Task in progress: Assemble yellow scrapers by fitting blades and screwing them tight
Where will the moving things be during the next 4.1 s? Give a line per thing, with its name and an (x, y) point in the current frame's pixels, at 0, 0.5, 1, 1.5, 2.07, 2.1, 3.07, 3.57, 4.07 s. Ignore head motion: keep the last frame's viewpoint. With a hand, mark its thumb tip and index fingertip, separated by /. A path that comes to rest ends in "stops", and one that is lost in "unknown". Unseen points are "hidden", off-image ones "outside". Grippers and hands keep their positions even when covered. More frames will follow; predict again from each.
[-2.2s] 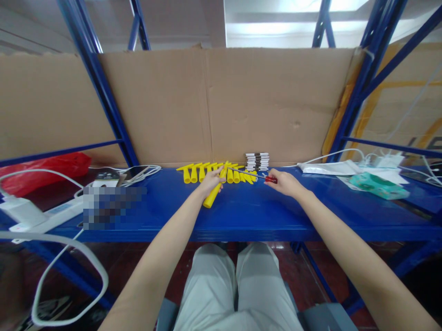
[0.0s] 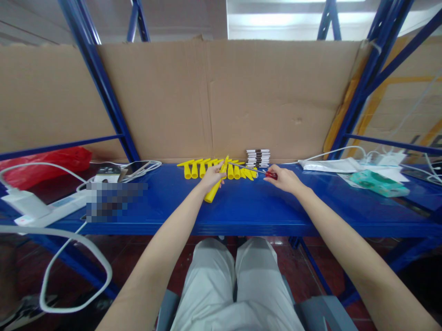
yellow scraper: (217, 184) (216, 177) (217, 175) (218, 183) stops
red-handled screwdriver: (267, 174) (265, 168) (261, 166) (264, 173) (263, 173) (263, 173) (263, 173) (264, 176) (275, 180)
left hand: (227, 175)/(224, 159) (223, 170)/(221, 154) (222, 172)/(218, 152) (224, 178)/(223, 162) stops
right hand: (266, 177)/(267, 174) (265, 171)/(266, 169) (262, 168)/(262, 165) (263, 176)/(264, 175) (263, 176)/(265, 174) (263, 176)/(265, 175) (264, 175)/(263, 174) (263, 179)/(264, 179) (278, 183)/(274, 181)

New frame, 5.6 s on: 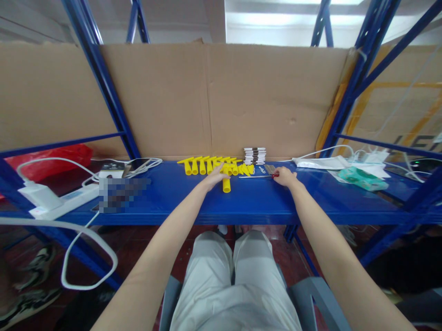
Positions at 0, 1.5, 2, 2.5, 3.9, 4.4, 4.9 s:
black and white card sleeve: (254, 149) (254, 149) (254, 149) (254, 149) (250, 152) (264, 151) (278, 150)
left hand: (229, 177)/(226, 160) (219, 169)/(226, 167) stops

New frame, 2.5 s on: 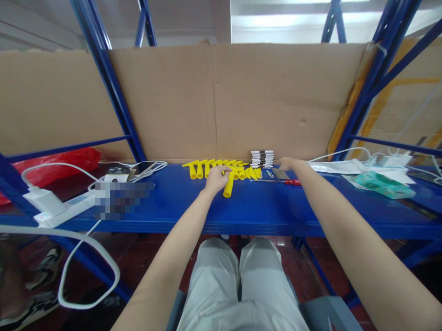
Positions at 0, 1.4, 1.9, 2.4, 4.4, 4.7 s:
yellow scraper: (229, 182) (229, 182) (229, 183) (229, 183) (227, 172) (226, 171)
black and white card sleeve: (262, 152) (258, 155) (273, 154) (289, 153) (266, 151) (260, 153)
left hand: (226, 172)/(233, 172) (228, 173)/(236, 174) (228, 173)/(235, 174) (227, 172)/(234, 173) (232, 170)/(232, 170) (230, 164)/(231, 165)

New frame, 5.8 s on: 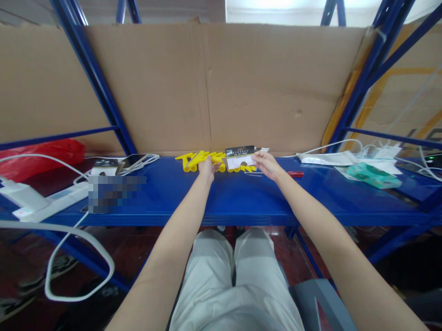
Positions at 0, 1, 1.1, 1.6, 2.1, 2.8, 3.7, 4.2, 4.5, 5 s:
yellow scraper: (209, 161) (214, 161) (216, 161) (223, 163) (239, 167) (241, 168) (250, 173) (254, 174) (251, 177) (249, 177)
left hand: (209, 156)/(209, 153) (217, 155)/(218, 158) (219, 155)/(220, 159) (223, 157)/(223, 160) (226, 160)/(229, 160) (222, 151)/(224, 155) (227, 159)/(229, 158) (238, 155)/(236, 159) (231, 160)/(231, 157) (224, 159)/(224, 158)
right hand: (249, 156)/(254, 157) (246, 159)/(252, 159) (246, 158)/(252, 159) (245, 157)/(251, 159) (245, 156)/(251, 158) (247, 154)/(251, 158) (250, 152)/(252, 155) (253, 150)/(253, 151) (250, 155)/(249, 154) (240, 171)/(240, 163)

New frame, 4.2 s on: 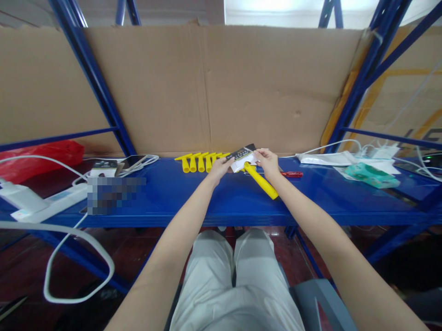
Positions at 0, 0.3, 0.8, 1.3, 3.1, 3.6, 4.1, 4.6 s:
yellow scraper: (253, 174) (251, 177) (249, 177) (253, 180) hidden (344, 172) (347, 171) (342, 170)
black and white card sleeve: (241, 157) (239, 162) (234, 163) (232, 166) (330, 158) (326, 158) stops
left hand: (237, 156)/(236, 159) (231, 160)/(231, 158) (224, 160)/(223, 158) (221, 163)/(221, 155) (240, 170)/(245, 163) (242, 171)/(247, 167) (243, 173)/(248, 174) (240, 174)/(246, 174)
right hand: (253, 150)/(252, 152) (250, 155)/(248, 155) (240, 171)/(240, 164) (244, 175)/(235, 172) (333, 169)/(330, 167) (331, 166)/(328, 165) (331, 171)/(324, 168) unknown

